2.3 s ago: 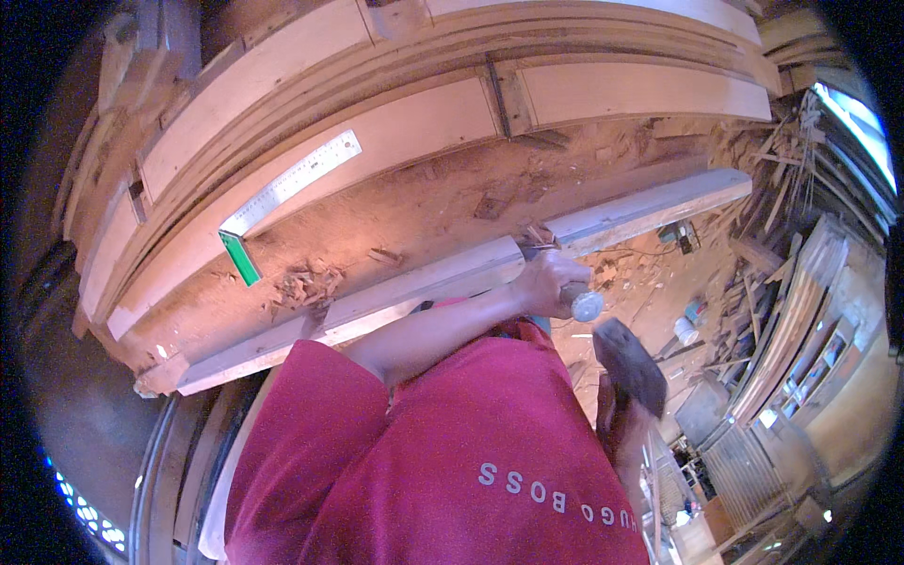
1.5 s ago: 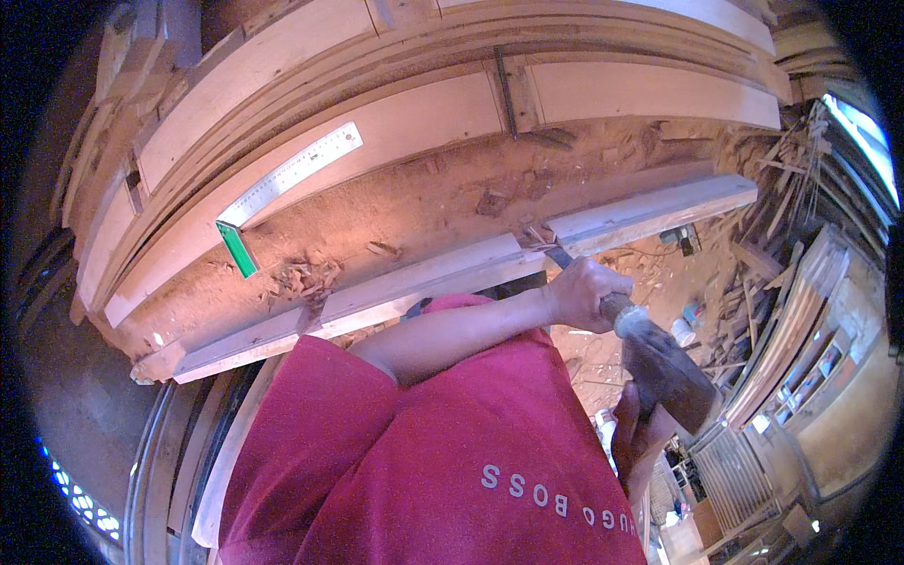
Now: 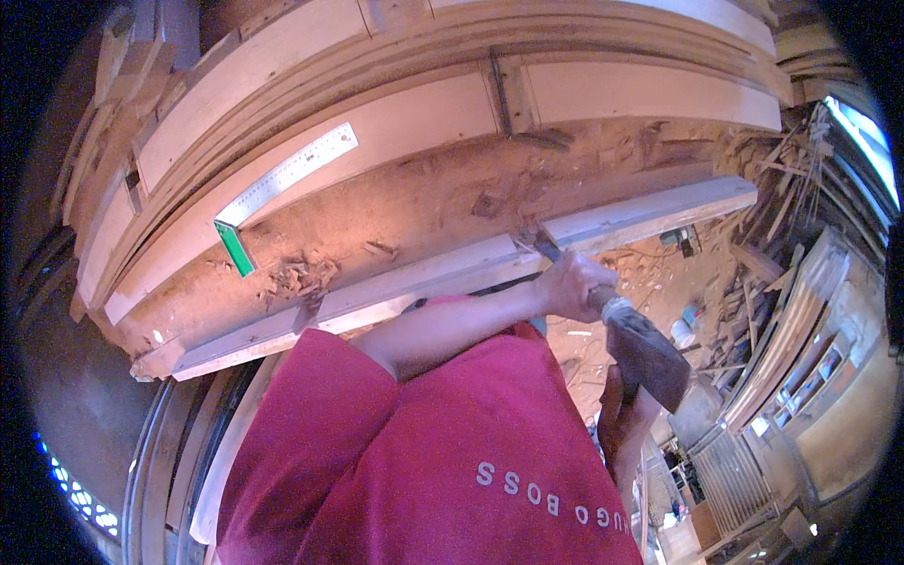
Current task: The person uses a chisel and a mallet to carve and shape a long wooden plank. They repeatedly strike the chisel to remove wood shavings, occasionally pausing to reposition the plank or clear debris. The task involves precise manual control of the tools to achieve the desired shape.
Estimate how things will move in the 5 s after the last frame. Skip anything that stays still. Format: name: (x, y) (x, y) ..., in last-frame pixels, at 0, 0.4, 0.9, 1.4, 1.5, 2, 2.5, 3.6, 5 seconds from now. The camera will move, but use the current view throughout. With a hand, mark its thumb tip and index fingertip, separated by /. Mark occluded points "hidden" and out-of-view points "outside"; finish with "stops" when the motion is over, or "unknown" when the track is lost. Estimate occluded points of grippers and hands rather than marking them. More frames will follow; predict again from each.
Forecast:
wood chisel with worn round handle: (573, 274) (573, 274) (573, 272) (574, 281) (576, 285) (575, 282) (575, 287) (557, 293) (549, 294)
hatchet-style metal mallet: (643, 360) (622, 360) (635, 379) (669, 391) (671, 404) (639, 377) (648, 382) (641, 376) (628, 410)
left hand: (603, 309)/(596, 295) (602, 303)/(590, 291) (600, 301)/(592, 287) (606, 326)/(600, 307) (608, 325)/(601, 306) (607, 322)/(599, 305) (607, 329)/(598, 310) (588, 340)/(578, 321) (575, 331)/(570, 316)
right hand: (616, 369)/(627, 347) (605, 362)/(609, 339) (604, 365)/(613, 345) (630, 386)/(638, 373) (627, 393)/(640, 375) (613, 381)/(629, 355) (613, 383)/(623, 363) (611, 386)/(619, 357) (595, 404)/(600, 400)

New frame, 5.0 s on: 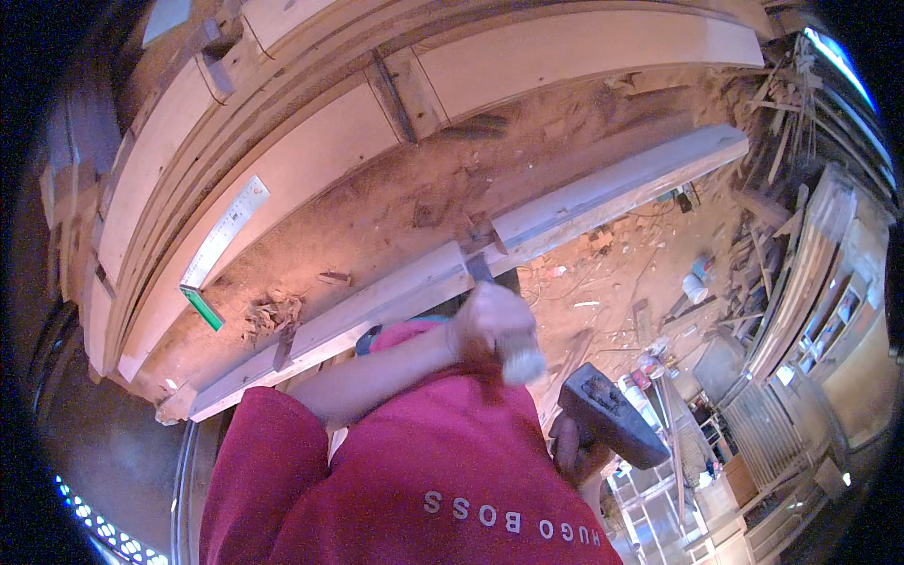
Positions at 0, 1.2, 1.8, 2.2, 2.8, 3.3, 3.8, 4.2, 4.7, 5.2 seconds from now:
wood chisel with worn round handle: (494, 311) (484, 271) (261, 360) (268, 456) (327, 439) (229, 434) (205, 410) (223, 398) (216, 380) (224, 327)
hatchet-style metal mallet: (606, 421) (612, 401) (628, 393) (629, 385) (567, 377) (482, 400) (380, 425) (324, 425) (326, 405) (374, 227)
left hand: (530, 346)/(522, 331) (517, 271)/(501, 257) (283, 360)/(267, 353) (280, 455)/(276, 454) (337, 441)/(329, 438) (227, 428)/(229, 426) (208, 405)/(206, 401) (242, 404)/(233, 395) (229, 388)/(212, 377) (248, 321)/(236, 304)
right hand: (569, 417)/(573, 413) (570, 404)/(579, 392) (597, 405)/(597, 405) (600, 402)/(603, 399) (547, 402)/(554, 398) (461, 418)/(470, 419) (363, 441)/(378, 440) (316, 447)/(327, 437) (320, 434)/(332, 417) (358, 213)/(364, 210)

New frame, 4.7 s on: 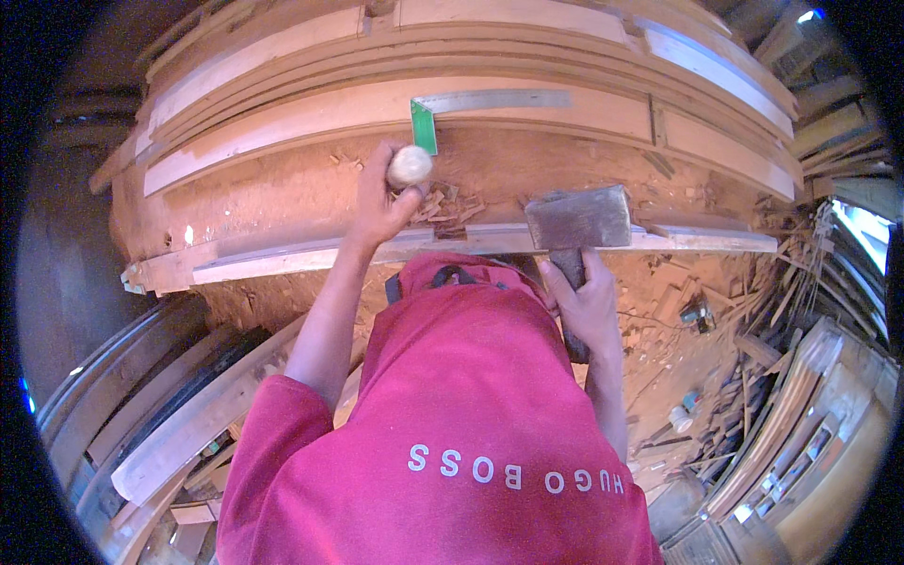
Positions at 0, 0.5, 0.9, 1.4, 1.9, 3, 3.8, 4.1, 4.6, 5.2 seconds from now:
wood chisel with worn round handle: (405, 172) (362, 182) (374, 179) stops
hatchet-style metal mallet: (573, 237) (568, 191) (566, 163) stops
long wooden plank with two notches: (520, 239) (520, 239) (533, 236) (547, 235) (551, 269) (530, 269) (531, 320) (524, 337) (502, 369) (632, 328)
left hand: (425, 185)/(414, 162) (396, 194)/(402, 169) (436, 232)/(429, 233) (456, 223)/(454, 228) (450, 262)/(454, 250) (442, 299)/(450, 265) (409, 385)/(432, 337) (367, 456)/(413, 413) outside/(315, 516) (697, 306)/(667, 278)
right hand: (546, 265)/(557, 260) (577, 169)/(566, 175) (558, 155)/(550, 165) (690, 225)/(697, 218) (687, 258)/(693, 249) (659, 275)/(655, 238) (661, 315)/(671, 293) (622, 317)/(640, 296) (574, 330)/(586, 282) (756, 338)/(741, 283)

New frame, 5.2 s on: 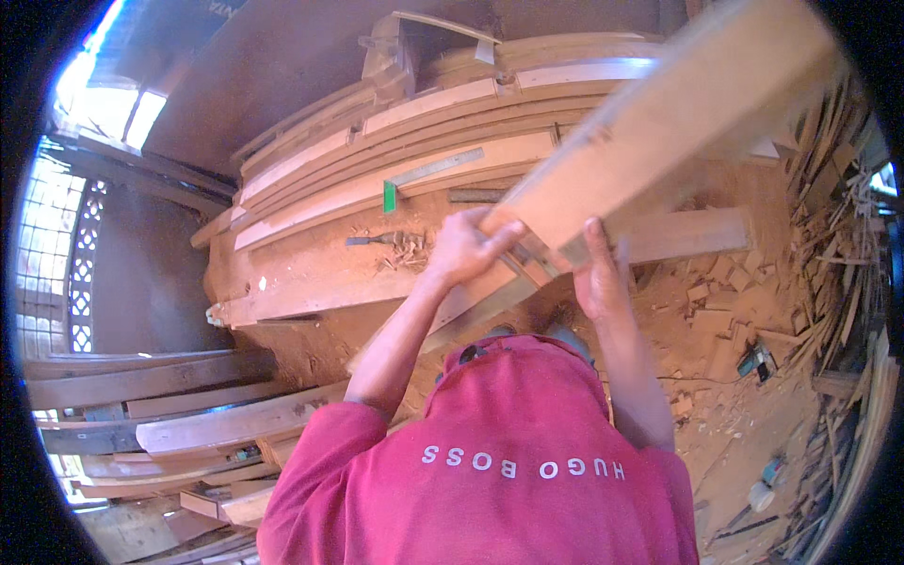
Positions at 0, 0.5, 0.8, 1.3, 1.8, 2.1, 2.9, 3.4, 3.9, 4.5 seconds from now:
hatchet-style metal mallet: (477, 195) (477, 195) (477, 195) (477, 195) (477, 195) (477, 195) (477, 195) (477, 195) (498, 195) (528, 195)
long wooden plank with two notches: (497, 282) (518, 304) (527, 299) (512, 288) (504, 286) (472, 286) (450, 282) (461, 282) stops
left hand: (519, 227)/(505, 224) (585, 283)/(568, 287) (585, 280)/(581, 273) (494, 287)/(490, 271) (441, 303)/(459, 276) (413, 300)/(430, 276) (397, 287)/(415, 270) (411, 288)/(425, 267) (419, 237)/(419, 235) (381, 251)/(385, 235)
right hand: (595, 223)/(591, 198) (633, 280)/(611, 281) (630, 281)/(611, 285) (612, 271)/(607, 283) (601, 250)/(601, 263) (569, 254)/(571, 273) (560, 252)/(556, 270) (567, 254)/(567, 279) (498, 196)/(499, 213) (539, 203)/(535, 216)

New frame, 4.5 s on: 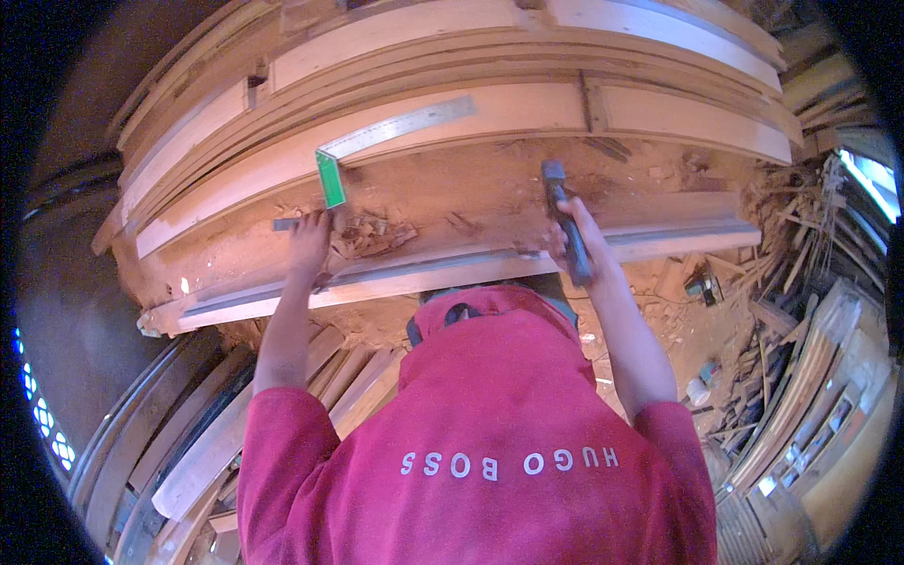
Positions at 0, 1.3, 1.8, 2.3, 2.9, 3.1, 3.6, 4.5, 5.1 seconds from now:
wood chisel with worn round handle: (304, 223) (532, 225) (541, 241) (536, 259) (540, 263) (540, 261) (488, 236) (506, 230) (508, 228)
hatchet-style metal mallet: (561, 209) (664, 285) (664, 270) (638, 310) (627, 307) (610, 305) (651, 312) (645, 288) (635, 291)
left hand: (321, 232)/(322, 210) (582, 242)/(573, 242) (585, 256)/(577, 246) (590, 277)/(580, 269) (584, 281)/(576, 271) (582, 278)/(573, 267) (527, 239)/(518, 231) (549, 239)/(540, 234) (546, 239)/(532, 222)
right hand: (561, 202)/(551, 215) (639, 311)/(649, 297) (651, 311)/(659, 290) (648, 340)/(658, 304) (636, 343)/(647, 308) (628, 337)/(634, 307) (649, 336)/(662, 307) (638, 316)/(643, 287) (634, 319)/(643, 283)

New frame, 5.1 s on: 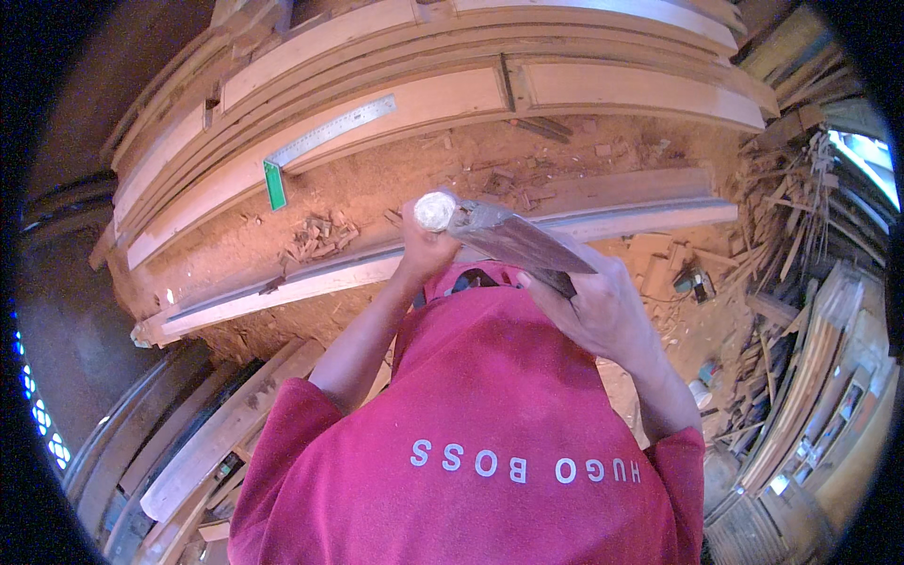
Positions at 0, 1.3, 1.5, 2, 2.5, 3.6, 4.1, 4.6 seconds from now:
wood chisel with worn round handle: (435, 216) (457, 243) (400, 219) (441, 251) (445, 247) (455, 250) (394, 193) (444, 219)
hatchet-style metal mallet: (524, 246) (488, 273) (531, 261) (513, 274) (497, 258) (509, 260) (546, 229) (560, 231)
left hand: (463, 219)/(447, 204) (487, 256)/(477, 249) (427, 217)/(423, 208) (485, 255)/(475, 247) (485, 254)/(475, 243) (487, 262)/(477, 248) (410, 174)/(402, 179) (479, 218)/(471, 214)
right hand: (530, 280)/(534, 236) (526, 302)/(525, 266) (546, 290)/(548, 245) (524, 297)/(528, 254) (524, 295)/(526, 249) (534, 294)/(534, 254) (549, 266)/(559, 252) (556, 263)/(561, 238)

